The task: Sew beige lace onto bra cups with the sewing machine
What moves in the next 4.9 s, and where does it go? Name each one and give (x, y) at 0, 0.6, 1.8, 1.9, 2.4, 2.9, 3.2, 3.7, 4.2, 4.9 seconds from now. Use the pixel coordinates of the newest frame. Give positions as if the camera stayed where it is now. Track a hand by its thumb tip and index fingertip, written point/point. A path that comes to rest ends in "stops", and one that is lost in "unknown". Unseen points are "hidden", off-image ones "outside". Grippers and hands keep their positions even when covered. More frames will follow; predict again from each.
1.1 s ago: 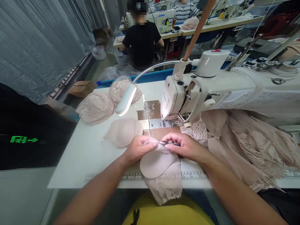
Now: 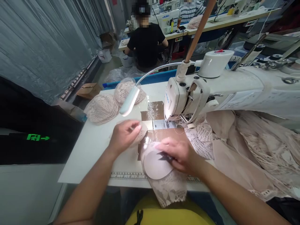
beige lace bra cup: (162, 169) (181, 165) (183, 172) stops
beige lace bra cup: (137, 133) (138, 151) (143, 158) (144, 158) (144, 157) (144, 160) (144, 160) (144, 162) (144, 164) (145, 165)
dark metal thread snips: (166, 157) (177, 144) (159, 136) (161, 134) (161, 137) (158, 138) (158, 139) (159, 140) (161, 139) (164, 142)
left hand: (141, 128)/(141, 126) (144, 132)/(143, 133) (150, 141)/(150, 140) (150, 141)/(151, 142) (151, 138)/(154, 139) (153, 141)/(152, 144) (153, 142)/(151, 145) (154, 144)/(149, 148) (151, 146)/(154, 145) (151, 147)/(152, 143)
right hand: (164, 155)/(156, 149) (177, 145)/(172, 147) (152, 137)/(151, 140) (153, 135)/(152, 136) (156, 138)/(154, 135) (154, 139)/(151, 139) (154, 140)/(151, 140) (154, 141)/(152, 141) (154, 142)/(152, 135) (157, 144)/(158, 145)

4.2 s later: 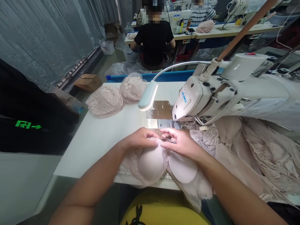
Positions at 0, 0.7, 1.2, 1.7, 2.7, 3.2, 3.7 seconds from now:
beige lace bra cup: (186, 173) (186, 173) (186, 173) (187, 173) (176, 159) (125, 81) (131, 88)
beige lace bra cup: (149, 162) (151, 163) (151, 162) (151, 163) (139, 172) (91, 92) (104, 100)
dark metal thread snips: (169, 139) (172, 142) (169, 140) (177, 143) (194, 151) hidden hidden
left hand: (159, 144)/(160, 143) (159, 145)/(158, 141) (163, 145)/(161, 147) (165, 146)/(155, 148) (137, 157)/(138, 157) (89, 90)/(92, 85) (119, 113)/(117, 101)
right hand: (161, 141)/(159, 134) (166, 143)/(165, 144) (166, 142)/(163, 140) (163, 142)/(162, 142) (185, 150)/(181, 152) (132, 90)/(125, 82) unknown

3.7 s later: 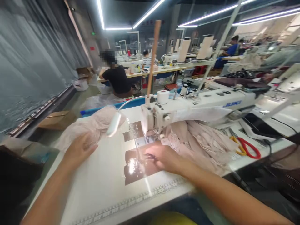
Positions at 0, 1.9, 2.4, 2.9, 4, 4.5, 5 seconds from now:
dark metal thread snips: hidden (157, 170) (218, 136) hidden (170, 134) (173, 169) hidden
beige lace bra cup: hidden outside outside (119, 224) (107, 219) (105, 220) (103, 219)
bunch of beige cups and lace: (197, 142) (197, 142) (196, 148) hidden (206, 141) (197, 145) (203, 140)
left hand: (96, 144)/(93, 133) outside unknown

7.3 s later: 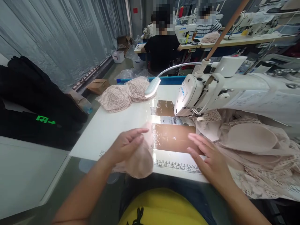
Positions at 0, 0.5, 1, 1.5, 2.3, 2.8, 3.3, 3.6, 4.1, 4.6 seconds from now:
dark metal thread snips: (188, 146) (212, 149) stops
beige lace bra cup: (139, 159) (197, 172) (176, 154) (172, 172) (189, 171) (183, 165) (179, 162) (174, 147) (176, 146) (168, 160)
beige lace bra cup: (146, 139) (144, 153) (111, 129) stops
left hand: (143, 137)/(148, 130) (149, 148)/(151, 139) (146, 156)/(150, 132) (164, 170)/(164, 167) (184, 172)/(182, 142) (181, 158)/(177, 160) (169, 138)/(167, 152) (165, 149)/(172, 144) (151, 166)/(155, 164) (166, 163)/(167, 155)
right hand: (189, 146)/(186, 135) (201, 161)/(186, 154) (173, 167)/(175, 171) (179, 171)/(181, 173) (188, 173)/(184, 181) (184, 155)/(178, 136) (188, 148)/(190, 159) (183, 142)/(180, 146) (179, 144)/(181, 147) (172, 151)/(175, 158)

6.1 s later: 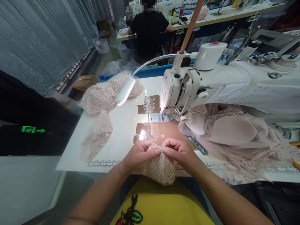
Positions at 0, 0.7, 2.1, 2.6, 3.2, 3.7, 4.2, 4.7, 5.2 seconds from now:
beige lace bra cup: (160, 165) (148, 125) (149, 119) (147, 117) (127, 130) (127, 130) (117, 131) (107, 136) (107, 136)
beige lace bra cup: (97, 136) (97, 136) (97, 136) (97, 136) (89, 146) (159, 152) (160, 157) (160, 162) (168, 176)
left hand: (161, 151)/(158, 154) (165, 131)/(164, 137) (159, 122)/(163, 118) (158, 125)/(159, 115) (92, 137)/(94, 135) unknown
right hand: (161, 147)/(165, 153) (173, 128)/(166, 130) (174, 130)/(163, 124) (172, 128)/(163, 124) (169, 134)/(160, 129) (170, 170)/(161, 153) unknown

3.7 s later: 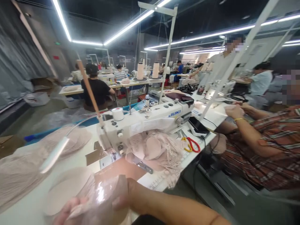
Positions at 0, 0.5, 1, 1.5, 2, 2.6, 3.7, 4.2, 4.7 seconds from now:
beige lace bra cup: (68, 191) (49, 210) outside stops
beige lace bra cup: (103, 200) (106, 206) (109, 213) (113, 223) (117, 209) (122, 211) (114, 215) (114, 218) (113, 211)

